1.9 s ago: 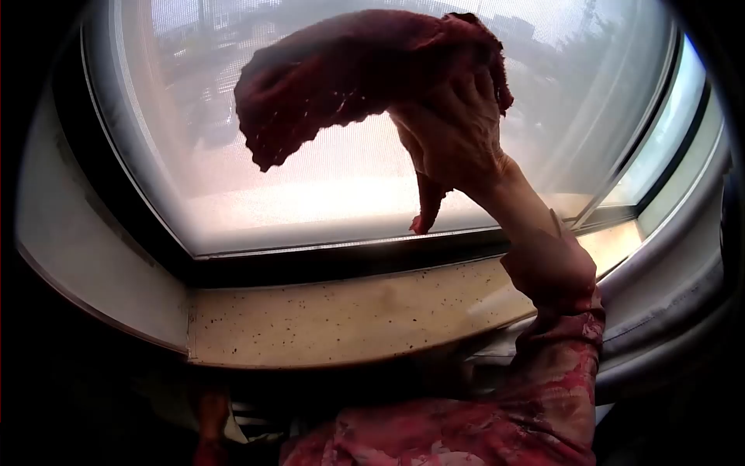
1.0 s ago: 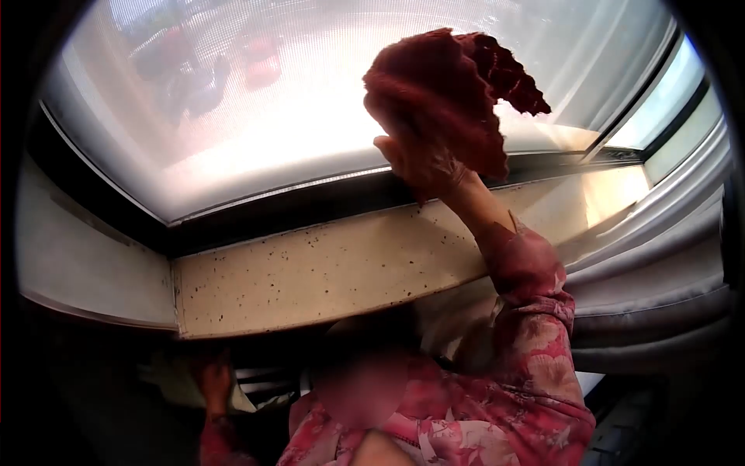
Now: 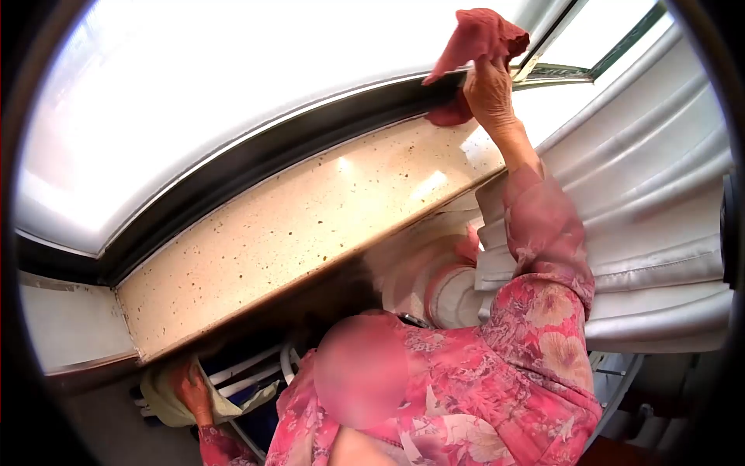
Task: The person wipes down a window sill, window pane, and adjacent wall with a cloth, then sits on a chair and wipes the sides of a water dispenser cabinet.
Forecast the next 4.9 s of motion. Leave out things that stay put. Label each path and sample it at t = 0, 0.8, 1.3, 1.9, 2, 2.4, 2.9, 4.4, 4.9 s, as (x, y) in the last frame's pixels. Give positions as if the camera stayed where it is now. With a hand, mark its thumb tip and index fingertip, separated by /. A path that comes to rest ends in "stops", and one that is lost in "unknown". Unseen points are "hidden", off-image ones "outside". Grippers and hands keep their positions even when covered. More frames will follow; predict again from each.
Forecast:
red cleaning cloth: (482, 41) (529, 98) (430, 138) (197, 289) (181, 304) (139, 336) (64, 358) hidden (88, 364)
left hand: (194, 370)/(188, 363) (199, 371)/(188, 364) (202, 371)/(194, 363) (199, 369)/(192, 361) (198, 368)/(190, 360) (190, 369)/(185, 366) (187, 365)/(183, 363) (192, 344)/(192, 345) (184, 357)/(184, 357)
right hand: (469, 70)/(463, 54) (525, 104)/(527, 105) (426, 169)/(417, 147) (237, 319)/(211, 315) (216, 330)/(199, 326) (174, 357)/(167, 357) (96, 373)/(77, 366) unknown

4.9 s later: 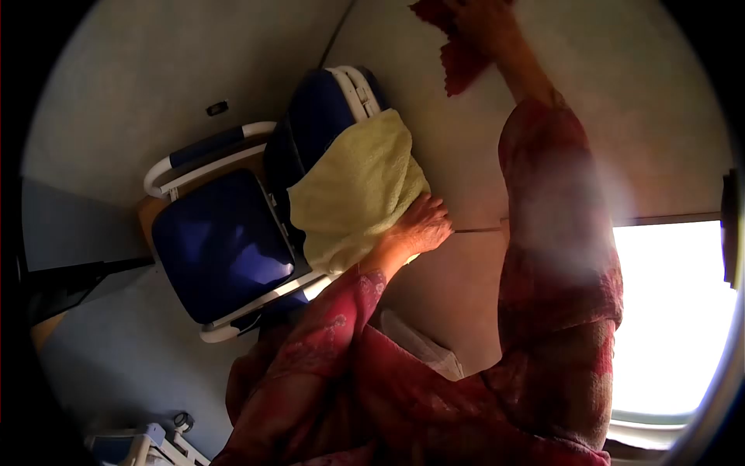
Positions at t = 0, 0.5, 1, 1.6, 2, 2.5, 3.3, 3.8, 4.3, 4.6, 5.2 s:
red cleaning cloth: (459, 41) (450, 171) (462, 298) (406, 248) (424, 315) (295, 294) (238, 312) (251, 306) (154, 274) hidden hidden
left hand: (447, 230)/(441, 224) (447, 226)/(439, 228) (449, 231)/(439, 230) (442, 227)/(437, 225) (429, 228)/(426, 225) (196, 340)/(196, 329) (95, 345)/(94, 336) unknown
right hand: (458, 17)/outside (449, 203)/(441, 186) (463, 323)/(459, 296) (401, 260)/(404, 248) (423, 327)/(413, 321) (318, 302)/(301, 289) (229, 323)/(222, 309) (245, 321)/(240, 302) (150, 256)/(148, 247) unknown

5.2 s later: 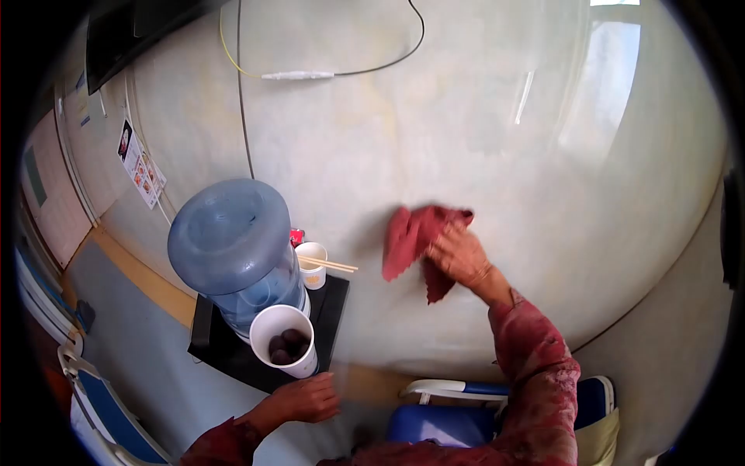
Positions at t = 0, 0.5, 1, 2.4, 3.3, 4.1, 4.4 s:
red cleaning cloth: (421, 239) (395, 191) outside (442, 296) (410, 329) (417, 340) (423, 341)
left hand: (338, 410)/(329, 402) (334, 413)/(324, 408) (336, 412)/(326, 405) (328, 397)/(327, 386) (315, 406)/(301, 397) outside outside
right hand: (438, 257)/(428, 245) (419, 206)/(395, 193) outside (447, 305)/(445, 301) (423, 336)/(418, 332) (423, 334)/(418, 334) (426, 339)/(423, 335)

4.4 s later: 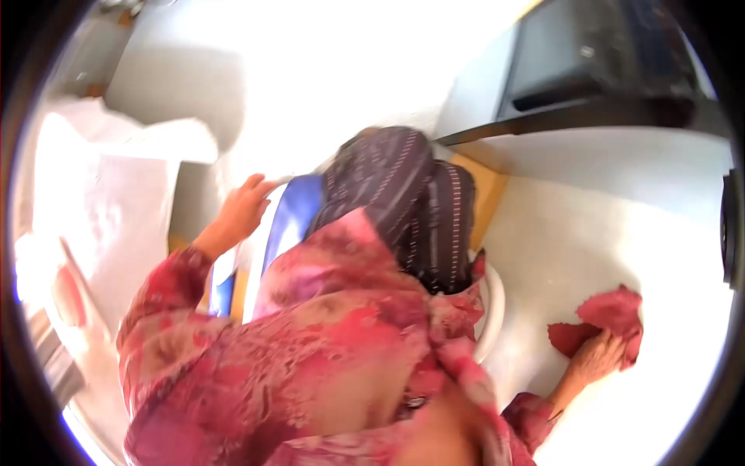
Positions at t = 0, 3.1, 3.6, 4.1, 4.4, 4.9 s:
red cleaning cloth: (605, 324) hidden hidden outside outside (441, 436)

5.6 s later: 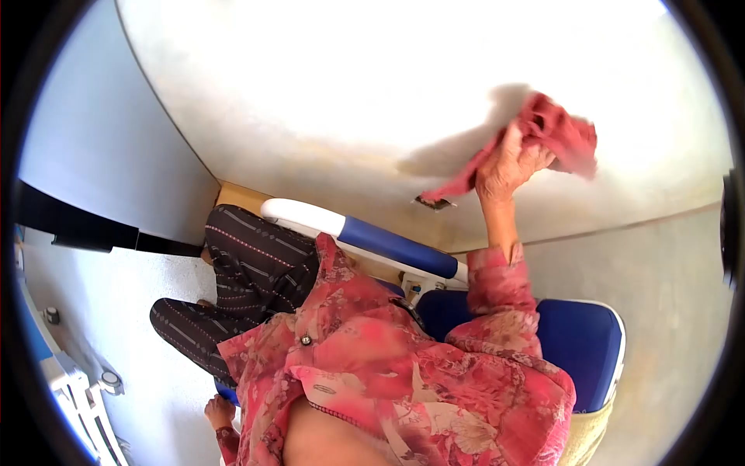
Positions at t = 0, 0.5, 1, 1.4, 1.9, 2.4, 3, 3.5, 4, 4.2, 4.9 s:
red cleaning cloth: (545, 134) (332, 168) (206, 168) (194, 226) (77, 71) (131, 137) (172, 121) (197, 197) (172, 212) (148, 187) (73, 176)
left hand: (225, 402)/(221, 403) (226, 400)/(224, 402) (180, 373)/(169, 359) (211, 234)/(178, 212) (62, 102)/(66, 76) (119, 140)/(122, 123) (165, 135)/(169, 119) (197, 199)/(195, 191) (170, 220)/(168, 209) (142, 204)/(143, 186) (69, 206)/(64, 183)
right hand: (511, 132)/(528, 115) (344, 186)/(338, 177) (222, 168)/(209, 163) (204, 228)/(190, 198) (264, 255)/(253, 248) (266, 247)/(255, 240) (264, 239)/(248, 235) (250, 228)/(234, 218) (255, 233)/(242, 225) (259, 235)/(244, 227) (259, 245)/(240, 237)

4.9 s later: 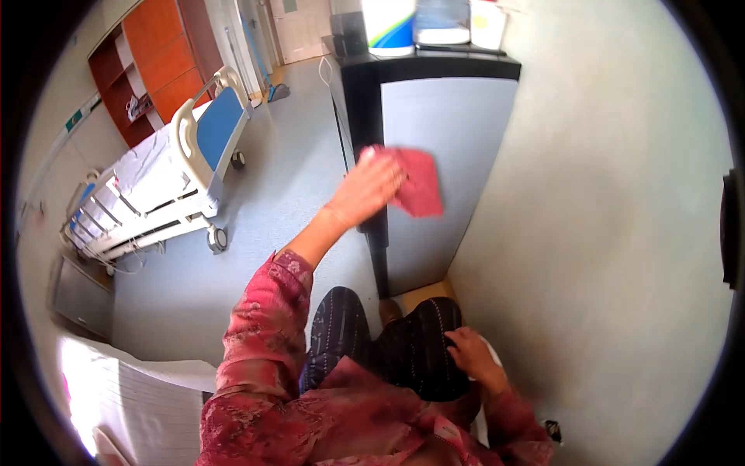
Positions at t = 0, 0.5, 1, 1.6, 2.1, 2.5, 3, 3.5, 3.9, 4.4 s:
red cleaning cloth: (410, 181) (337, 141) (308, 79) (328, 154) (328, 144) (327, 139) (348, 230) (365, 265) (340, 209) (346, 228)
left hand: (388, 189)/(400, 175) (336, 148)/(334, 137) (305, 57)/(326, 78) (332, 148)/(350, 160) (335, 151)/(351, 156) (327, 127)/(337, 133) (352, 219)/(366, 234) (356, 253)/(371, 261) (340, 200)/(353, 206) (344, 217)/(353, 226)
right hand: (449, 351)/(447, 335) (416, 313)/(418, 299) (413, 306)/(414, 293) (407, 303)/(407, 288) (407, 303)/(406, 287) (408, 300)/(408, 284) (402, 299)/(403, 286) (400, 302)/(401, 290) (398, 298)/(400, 285) (394, 293)/(401, 282)

